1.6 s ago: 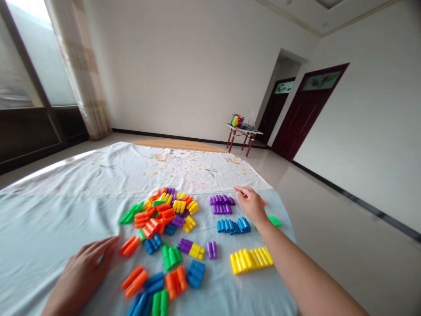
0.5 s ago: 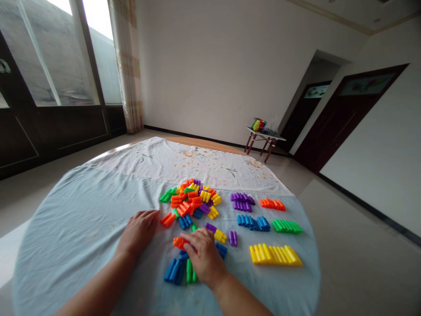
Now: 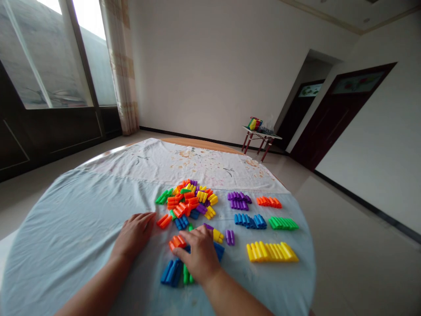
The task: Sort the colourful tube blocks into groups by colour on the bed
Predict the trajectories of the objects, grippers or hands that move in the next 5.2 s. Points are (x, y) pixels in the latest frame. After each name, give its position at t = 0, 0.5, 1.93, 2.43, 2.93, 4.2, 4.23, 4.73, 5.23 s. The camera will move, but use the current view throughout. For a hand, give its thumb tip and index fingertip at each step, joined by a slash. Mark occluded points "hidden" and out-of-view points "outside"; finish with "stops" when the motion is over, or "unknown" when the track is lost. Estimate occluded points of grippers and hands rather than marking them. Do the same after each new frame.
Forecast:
orange tube block: (177, 243) (176, 243) (292, 197) (286, 198) stops
blue tube block: (219, 251) (219, 251) (219, 251) (219, 251) (219, 251) (220, 249) (219, 249) (219, 253) (253, 219)
right hand: (173, 251)/(177, 235) (184, 236)/(181, 232) (285, 202)/(283, 193) (285, 205)/(281, 198) (278, 198)/(273, 191) (224, 251)/(221, 237) (222, 253)/(221, 237) (222, 264)/(221, 241) (250, 222)/(251, 213)

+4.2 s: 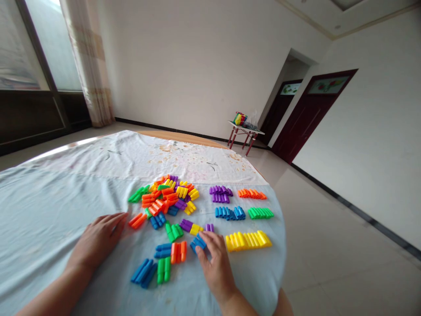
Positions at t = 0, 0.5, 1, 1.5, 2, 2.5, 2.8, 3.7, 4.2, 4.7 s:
blue tube block: (198, 245) (198, 248) (233, 212) (233, 212) (231, 208) (228, 208) (228, 208) hidden hidden (230, 212)
right hand: (201, 248)/(200, 233) (201, 260)/(199, 237) (230, 215)/(231, 206) (230, 212)/(231, 207) (232, 209)/(229, 200) (231, 208)/(226, 203) (234, 206)/(228, 203) (207, 218)/(200, 210) (217, 215)/(208, 206) (241, 210)/(239, 202)

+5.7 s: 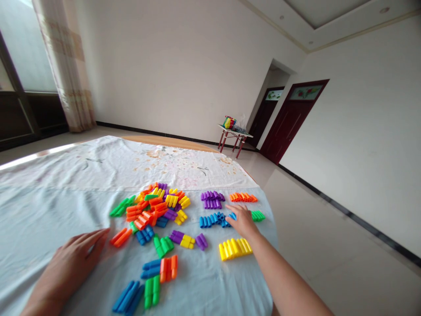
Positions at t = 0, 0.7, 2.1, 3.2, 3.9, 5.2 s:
right hand: (228, 218)/(226, 206) (220, 218)/(216, 204) (218, 225)/(212, 207) (197, 280)/(185, 269) (206, 270)/(194, 258) (230, 224)/(219, 214)

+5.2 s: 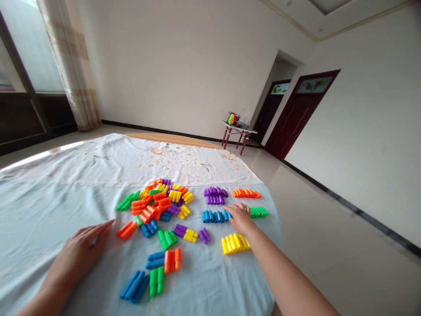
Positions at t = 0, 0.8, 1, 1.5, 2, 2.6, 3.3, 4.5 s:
row of blue tube blocks: (216, 216) (216, 216) (216, 216) (216, 216) (216, 216) (216, 216) (216, 216) (226, 215)
right hand: (233, 219)/(222, 209) (230, 215)/(223, 204) (230, 217)/(222, 202) (232, 219)/(226, 208) (228, 214)/(218, 198) (223, 218)/(210, 207) (242, 215)/(233, 205) (203, 222)/(197, 225)

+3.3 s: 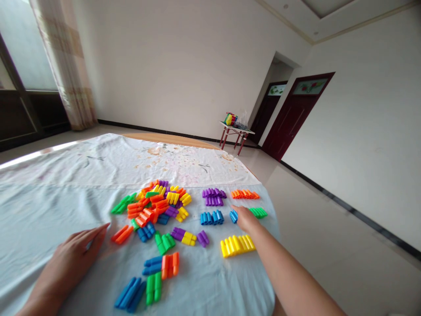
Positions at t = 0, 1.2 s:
row of blue tube blocks: (213, 218) (225, 218)
right hand: (241, 217)/(231, 206) (201, 224)/(196, 228)

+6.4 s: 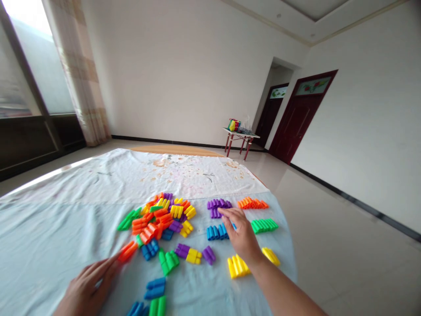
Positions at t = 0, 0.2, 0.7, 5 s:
right hand: (226, 218)/(218, 210) (196, 275)/(186, 264) (190, 299)/(175, 289) (232, 234)/(225, 225)

